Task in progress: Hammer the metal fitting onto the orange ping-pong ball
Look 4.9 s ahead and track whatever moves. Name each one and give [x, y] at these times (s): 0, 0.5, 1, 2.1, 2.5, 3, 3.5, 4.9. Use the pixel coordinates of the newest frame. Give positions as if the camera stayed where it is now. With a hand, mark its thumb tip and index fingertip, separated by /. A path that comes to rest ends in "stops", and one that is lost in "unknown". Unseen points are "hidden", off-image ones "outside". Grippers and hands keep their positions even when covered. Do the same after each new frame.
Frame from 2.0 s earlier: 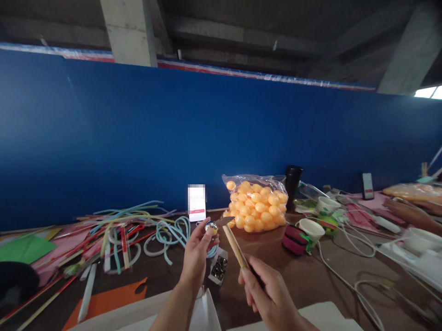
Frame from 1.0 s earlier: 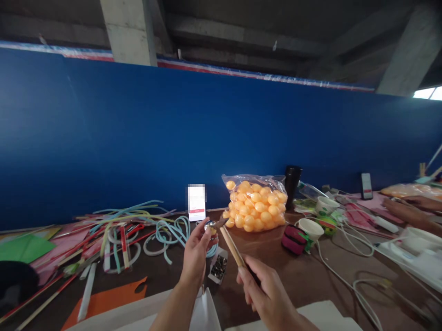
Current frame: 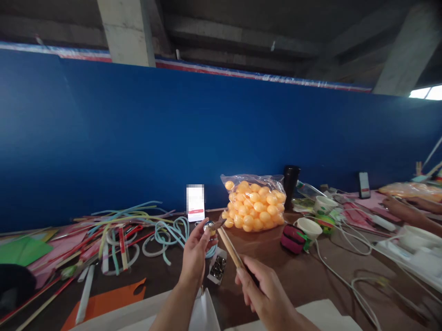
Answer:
right hand: [238, 268]/[237, 280] [238, 268]/[238, 279] [240, 267]/[239, 279] [239, 269]/[236, 278] [241, 266]/[239, 280] [239, 269]/[236, 279] [238, 272]/[232, 269] [237, 268]/[237, 278]

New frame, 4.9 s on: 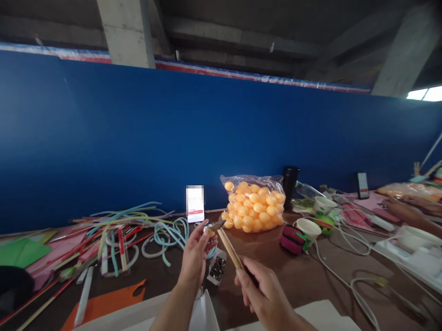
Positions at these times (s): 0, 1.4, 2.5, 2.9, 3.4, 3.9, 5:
small wooden-handled hammer: [231, 252] [240, 260] [233, 247] [233, 247] [233, 247] [233, 247] hidden
left hand: [210, 230]/[207, 221] [201, 229]/[199, 223] stops
right hand: [237, 269]/[236, 279] [248, 276]/[244, 262] [219, 269]/[212, 259] [220, 265]/[213, 263] [221, 266]/[214, 263] [220, 269]/[213, 263] [220, 244]/[218, 244]

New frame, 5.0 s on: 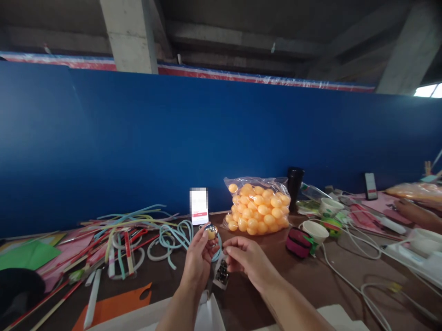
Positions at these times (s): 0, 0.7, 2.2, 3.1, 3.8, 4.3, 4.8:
orange ping-pong ball studded with metal tacks: [211, 233] [217, 235] [223, 238] stops
metal thumbtack: [223, 248] [226, 242] stops
left hand: [209, 232]/[208, 225] [215, 234]/[216, 227] [221, 237]/[223, 227] stops
right hand: [225, 248]/[223, 247] [230, 241]/[230, 240] [231, 240]/[233, 240] [231, 240]/[234, 241] [231, 239]/[234, 241] stops

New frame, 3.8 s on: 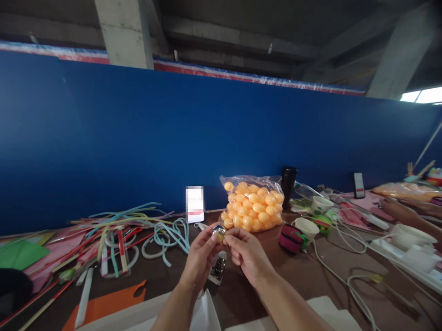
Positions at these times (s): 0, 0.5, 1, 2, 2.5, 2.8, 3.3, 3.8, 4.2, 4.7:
orange ping-pong ball studded with metal tacks: [219, 234] [219, 235] [220, 235] [211, 232] [206, 230] stops
left hand: [217, 234]/[219, 224] [218, 234]/[220, 224] [218, 235]/[221, 224] [207, 233]/[210, 222] [204, 231]/[206, 226] stops
right hand: [226, 235]/[229, 238] [226, 236]/[228, 240] [225, 237]/[228, 241] [235, 256]/[236, 253] [252, 277]/[247, 269] [246, 262]/[240, 260] [238, 260]/[228, 261] [235, 264]/[225, 265] [234, 264]/[228, 271] [236, 264]/[227, 269]

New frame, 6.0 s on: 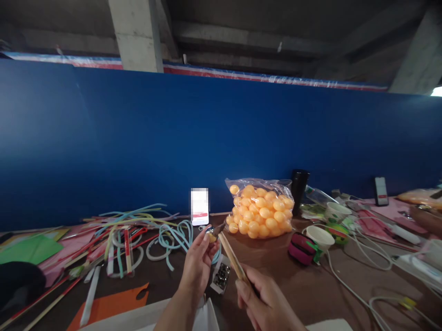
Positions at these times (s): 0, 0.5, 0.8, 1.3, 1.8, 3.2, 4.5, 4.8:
right hand: [235, 277]/[230, 284] [240, 274]/[231, 277] [237, 282]/[229, 282] [237, 278]/[236, 292] [236, 279]/[230, 285] [234, 284]/[229, 293] [234, 279]/[229, 286] [235, 280]/[230, 285]

